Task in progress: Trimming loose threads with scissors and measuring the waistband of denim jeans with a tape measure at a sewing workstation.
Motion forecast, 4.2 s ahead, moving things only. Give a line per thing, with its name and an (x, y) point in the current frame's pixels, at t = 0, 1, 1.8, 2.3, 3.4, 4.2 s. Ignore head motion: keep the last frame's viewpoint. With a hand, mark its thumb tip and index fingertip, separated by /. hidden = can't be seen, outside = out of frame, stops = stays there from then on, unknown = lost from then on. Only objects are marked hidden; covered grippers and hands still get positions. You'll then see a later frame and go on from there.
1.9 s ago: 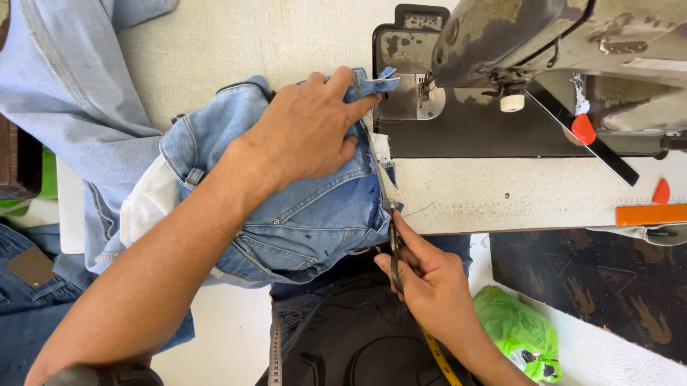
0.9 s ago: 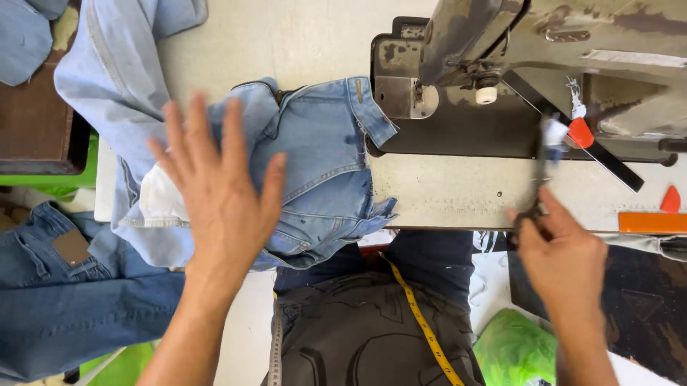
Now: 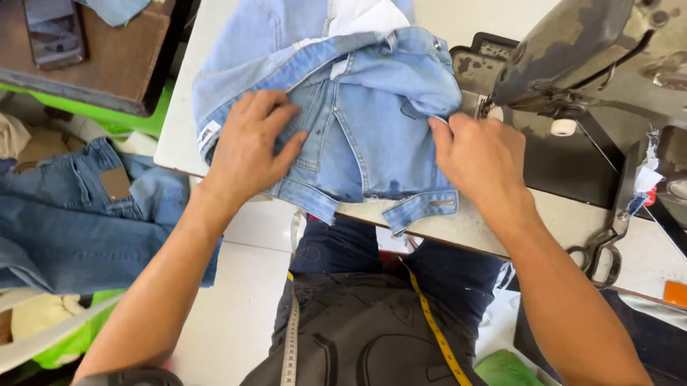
light blue denim jeans: (327, 102) (363, 83) (338, 85) (352, 104) (365, 115) (340, 124)
left hand: (308, 127)/(303, 105) (372, 115)/(364, 85) (239, 78)/(212, 69) (237, 130)/(209, 99) (419, 164)/(416, 164) (408, 209)/(419, 186)
right hand: (435, 124)/(459, 145) (378, 199)/(378, 156) (332, 145)/(321, 109) (378, 181)/(372, 138) (434, 215)/(443, 204) (420, 244)/(413, 234)

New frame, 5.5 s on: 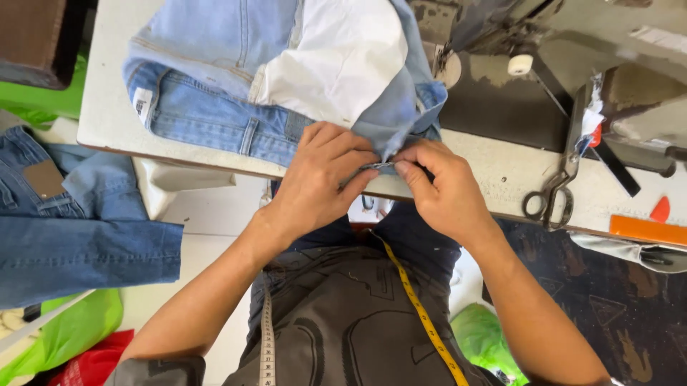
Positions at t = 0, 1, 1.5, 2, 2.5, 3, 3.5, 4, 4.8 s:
light blue denim jeans: (284, 75) (297, 61) (296, 61) (313, 64) (313, 62) (307, 77) (302, 86) (296, 81) (312, 79)
large metal tailor's scissors: (570, 164) (570, 164) (570, 164) (570, 164) (570, 164) (570, 164) (549, 183) (422, 235) (426, 240)
left hand: (380, 170)/(379, 156) (384, 148)/(380, 153) (385, 146)/(387, 153) (414, 176)/(422, 142) (397, 154)/(400, 155) (374, 205)/(373, 197) (372, 167)/(386, 160) (382, 90)/(408, 70) (370, 165)/(375, 174)
right hand: (400, 161)/(396, 167) (408, 147)/(406, 147) (432, 145)/(428, 150) (428, 167)/(423, 172) (440, 155)/(441, 148) (480, 188)/(483, 187) (554, 229)/(566, 195) (445, 281)/(434, 245) (463, 286)/(441, 252)

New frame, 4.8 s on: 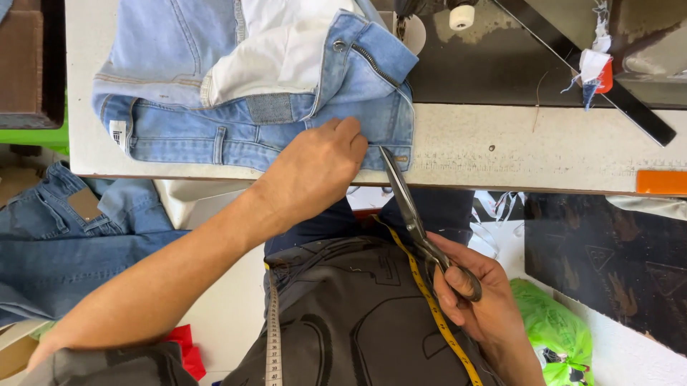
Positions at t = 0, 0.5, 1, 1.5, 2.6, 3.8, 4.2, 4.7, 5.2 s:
light blue denim jeans: (254, 77) (253, 76) (255, 76) (241, 82) (230, 90) stops
large metal tailor's scissors: (414, 225) (415, 226) (413, 227) (412, 228) (452, 207) (522, 166) (555, 132) stops
left hand: (337, 155)/(343, 163) (348, 153)/(353, 155) (338, 145)/(338, 150) (275, 171)/(283, 197) (326, 172)/(328, 175) (347, 247)/(327, 246) (318, 177)/(319, 173) (324, 180)/(338, 188) (327, 187)/(340, 191)
right hand: (450, 272)/(430, 237) (454, 271)/(426, 237) (451, 273)/(427, 240) (456, 274)/(426, 240) (509, 265)/(473, 218) (507, 219)/(524, 179) (452, 175)/(451, 153) (335, 177)/(329, 174) (345, 179)/(339, 177)

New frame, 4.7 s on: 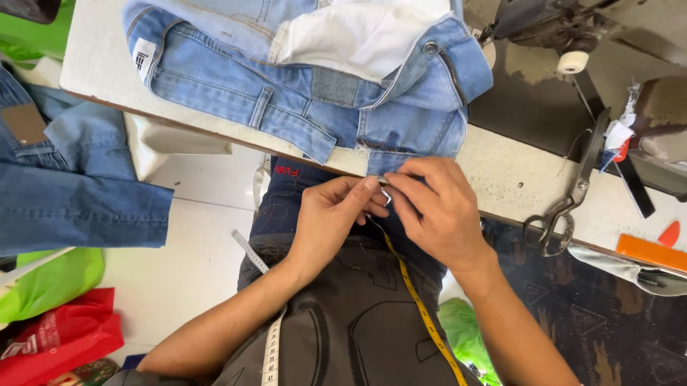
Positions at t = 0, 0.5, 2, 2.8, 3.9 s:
left hand: (376, 179)/(383, 190) (375, 187)/(382, 193) (385, 186)/(387, 184) (393, 185)/(397, 182) (386, 189)/(387, 189)
right hand: (391, 180)/(388, 175) (400, 184)/(395, 181) (406, 184)/(411, 178) (425, 186)/(420, 181) (423, 189)/(419, 185)

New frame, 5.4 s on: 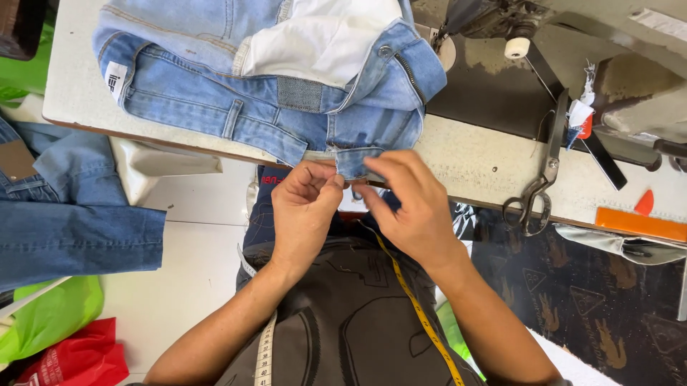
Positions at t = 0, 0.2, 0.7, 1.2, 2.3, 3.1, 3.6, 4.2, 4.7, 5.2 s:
light blue denim jeans: (266, 70) (265, 68) (264, 70) (262, 67) (271, 65) (276, 68) (274, 69) (274, 67) (274, 44) (278, 47)
left hand: (339, 177)/(342, 176) (329, 178)/(332, 176) (340, 179)/(343, 178) (347, 175)/(350, 173) (408, 170)/(410, 166) (371, 190)/(375, 194) (415, 171)/(413, 172) (328, 176)/(335, 186) (272, 117)/(258, 65) (346, 119)/(335, 123)
right hand: (363, 183)/(371, 161) (390, 172)/(384, 181) (370, 175)/(367, 175) (364, 185)/(373, 170) (421, 181)/(410, 171) (439, 165)/(428, 180) (424, 177)/(410, 177) (404, 182)/(389, 167) (380, 167)/(387, 113) (384, 159)/(381, 145)

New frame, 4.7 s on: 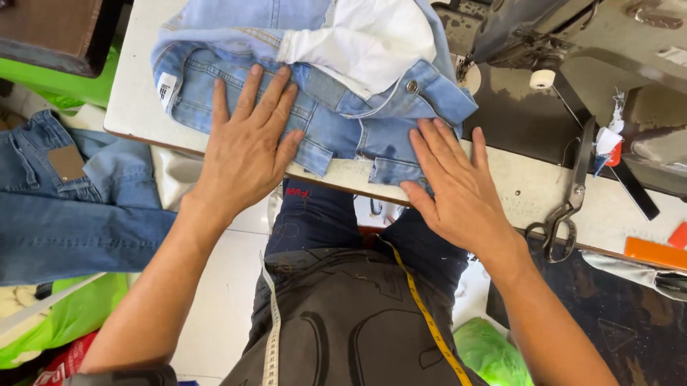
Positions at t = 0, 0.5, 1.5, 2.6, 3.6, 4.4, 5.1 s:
light blue denim jeans: (311, 70) (315, 72) (322, 72) (328, 72) (334, 73) (332, 76) (325, 76)
left hand: (305, 135)/(295, 88) (373, 140)/(364, 143) (378, 144)/(379, 149) (378, 140)/(385, 145) (408, 165)/(413, 166) stops
right hand: (403, 186)/(412, 135) (407, 178)/(405, 165) (417, 176)/(414, 160) (424, 174)/(422, 169) (422, 169)/(423, 164) (429, 164)/(427, 154) (427, 163)/(421, 159)

